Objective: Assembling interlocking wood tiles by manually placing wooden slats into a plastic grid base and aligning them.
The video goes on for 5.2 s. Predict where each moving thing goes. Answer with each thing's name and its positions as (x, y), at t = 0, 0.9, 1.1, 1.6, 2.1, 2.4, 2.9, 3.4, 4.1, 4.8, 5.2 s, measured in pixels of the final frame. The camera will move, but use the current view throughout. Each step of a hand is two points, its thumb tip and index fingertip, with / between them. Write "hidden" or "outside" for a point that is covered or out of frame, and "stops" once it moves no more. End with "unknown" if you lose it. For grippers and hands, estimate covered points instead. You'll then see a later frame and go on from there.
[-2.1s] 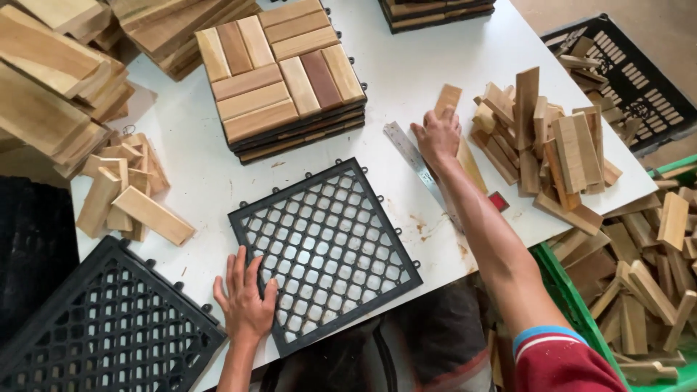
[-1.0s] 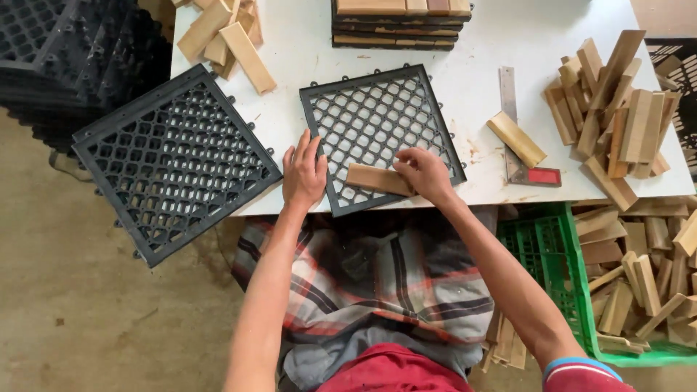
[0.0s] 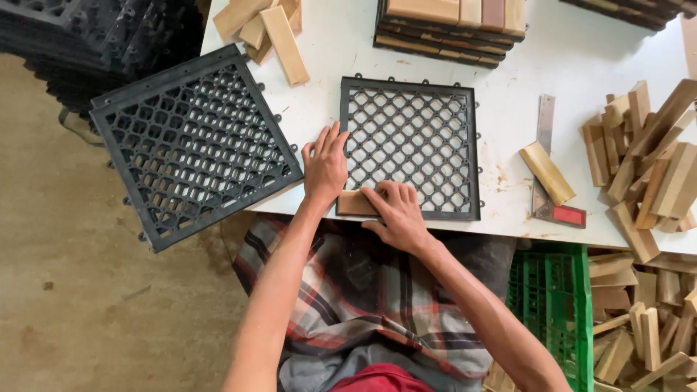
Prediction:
pale yellow wooden slat: (547, 173) (547, 173) (547, 173) (544, 171) (398, 203) (388, 202) (394, 203) (385, 173) (365, 179) (359, 182) (359, 182)
left hand: (342, 149)/(347, 133) (344, 157)/(348, 132) (366, 185)/(364, 163) (372, 207)/(375, 183) (387, 193)/(377, 178) (363, 185)/(368, 186) (365, 187)/(372, 187) (342, 172)/(347, 169) (340, 180)/(337, 158) (343, 186)/(345, 167) (347, 185)/(347, 167)
right hand: (362, 226)/(363, 189) (392, 230)/(402, 199) (407, 218)/(417, 190) (562, 187)/(565, 173) (420, 223)/(429, 190) (407, 218)/(426, 183) (410, 219)/(434, 185) (401, 193)/(420, 164) (382, 206)/(392, 175) (641, 178)/outside (633, 203)/(663, 196)

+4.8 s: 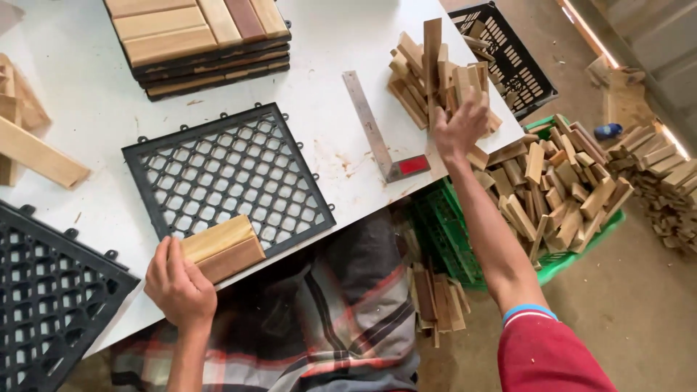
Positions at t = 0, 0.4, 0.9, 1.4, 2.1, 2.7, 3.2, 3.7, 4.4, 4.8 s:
two-tone brown wooden slat: (470, 154) (470, 154) (470, 154) (433, 147) (372, 170) (287, 231) (294, 231) stops
orange wooden slat: (432, 129) (432, 129) (432, 129) (432, 129) (432, 129) (432, 129) (432, 129) (401, 132) (338, 187) (272, 213)
left hand: (183, 260)/(177, 238) (185, 259)/(179, 239) (186, 258)/(178, 237) (188, 258)/(181, 236) (191, 255)/(190, 237) (248, 235)/(233, 213) (270, 246)/(231, 217) (272, 245)/(232, 221) (271, 243)/(234, 218) (280, 259)/(231, 218)
right hand: (442, 108)/(470, 85) (451, 129)/(466, 113) (422, 130)/(451, 110) (431, 146)/(465, 146) (402, 176)/(398, 170) (288, 245)/(276, 219) (321, 238)/(309, 210) (386, 150)/(410, 128) (353, 205)/(352, 187) (295, 219)/(282, 200)

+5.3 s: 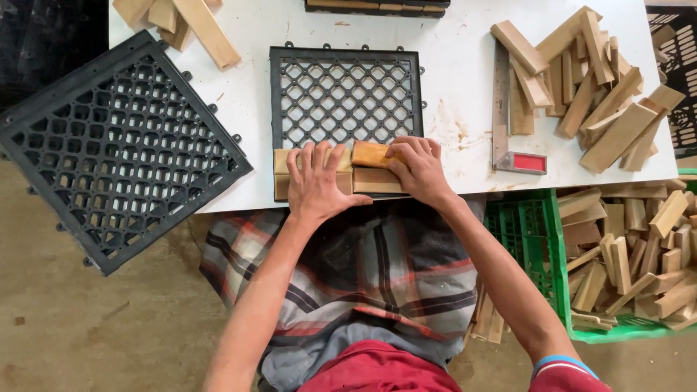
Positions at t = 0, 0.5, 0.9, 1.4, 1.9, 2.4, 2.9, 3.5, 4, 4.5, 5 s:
tan wooden slat: (522, 103) (522, 103) (522, 103) (522, 103) (522, 103) (522, 103) (522, 103) (528, 113) (478, 130) (379, 138) (386, 138)
light beige wooden slat: (530, 81) (530, 81) (530, 81) (530, 81) (530, 81) (530, 81) (551, 92) stops
right hand: (389, 162)/(390, 155) (355, 200)/(371, 143) (363, 201)/(372, 151) (371, 205)/(385, 159) (384, 185)/(389, 150) (517, 112)/(553, 86) (595, 99)/(577, 101) (519, 116)/(528, 115) (497, 137)/(481, 136) (390, 130)/(388, 122) (363, 152)/(360, 124)

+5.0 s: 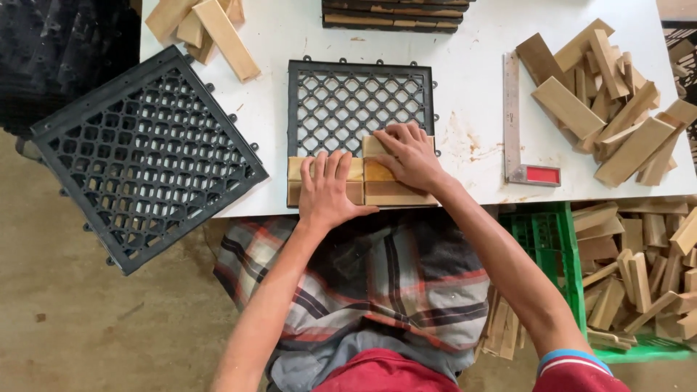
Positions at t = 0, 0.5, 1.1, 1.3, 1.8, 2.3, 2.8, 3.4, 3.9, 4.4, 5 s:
light beige wooden slat: (567, 108) (567, 108) (567, 108) (567, 108) (567, 108) (567, 108) (560, 110) (404, 115) (393, 124) (396, 122) (393, 112)
left hand: (380, 210)/(347, 155) (377, 211)/(349, 155) (381, 208)/(349, 156) (380, 208)/(350, 154) (377, 207)/(348, 154) (382, 206)/(351, 151) (379, 205)/(349, 157) (380, 148)/(348, 116) (366, 133)/(357, 132) (366, 136)/(360, 136) (373, 141)/(360, 113)
right hand: (376, 159)/(374, 132) (411, 150)/(408, 133) (357, 177)/(358, 151) (373, 200)/(373, 158) (364, 215)/(365, 170) (416, 203)/(413, 177) (557, 131)/(575, 103) (420, 135)/(420, 108) (414, 125)/(403, 113) (421, 123)/(415, 110) (420, 105)/(426, 88)

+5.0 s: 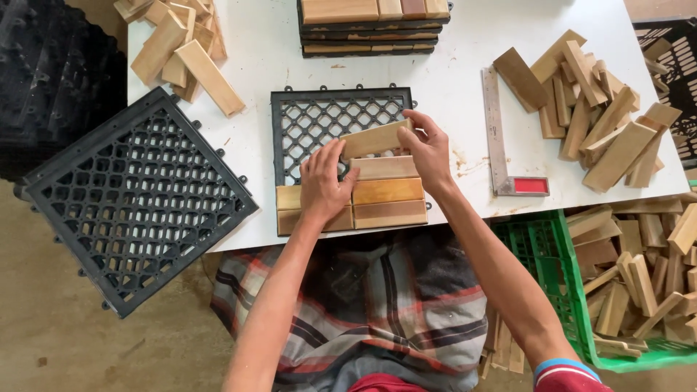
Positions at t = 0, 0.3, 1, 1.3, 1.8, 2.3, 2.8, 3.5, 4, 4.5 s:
light beige wooden slat: (376, 138) (359, 146) (356, 143) (369, 149) (384, 147) stops
left hand: (359, 167)/(344, 141) (355, 167)/(333, 140) (357, 168)/(336, 150) (364, 173)/(341, 149) (365, 161)/(349, 124) (346, 164)/(352, 142) (345, 167)/(352, 155) (337, 172)/(351, 166) (351, 173)/(352, 169) (353, 172)/(352, 170)
right hand: (401, 131)/(406, 113) (393, 133)/(391, 116) (388, 193)/(401, 208) (434, 162)/(436, 167) (405, 152)/(413, 145) (416, 156)/(421, 150) (426, 159)/(423, 162) (425, 160)/(422, 155) (435, 147)/(430, 161) (517, 102)/(536, 82)

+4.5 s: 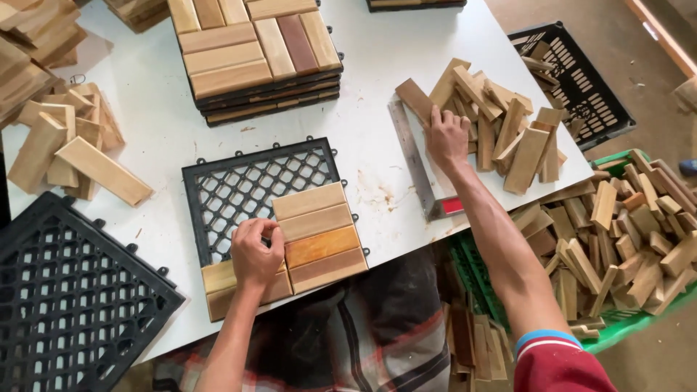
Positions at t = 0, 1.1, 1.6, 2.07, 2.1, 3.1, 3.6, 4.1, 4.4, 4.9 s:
light brown wooden slat: (419, 105) (258, 267) (260, 264) (229, 242) (230, 245) (234, 245) (224, 265) stops
medium brown wooden slat: (455, 128) (455, 128) (455, 128) (455, 128) (455, 128) (455, 128) (455, 128) (455, 128) (455, 126) (442, 147)
left hand: (279, 231)/(278, 229) (220, 248)/(271, 242) (210, 255)/(233, 245) (191, 251)/(190, 241) (192, 252)/(190, 242) (193, 257)/(196, 243) (295, 278)/(265, 236) (282, 281)/(261, 246) (280, 280)/(266, 244) (282, 279)/(269, 243)
right hand: (425, 125)/(435, 105) (276, 332)/(259, 281) (301, 269)/(299, 243) (259, 241)/(261, 221) (260, 241)/(261, 221) (256, 248)/(251, 232) (277, 234)/(260, 224) (350, 181)/(336, 172) (450, 140)/(460, 135) (437, 164)/(442, 147)

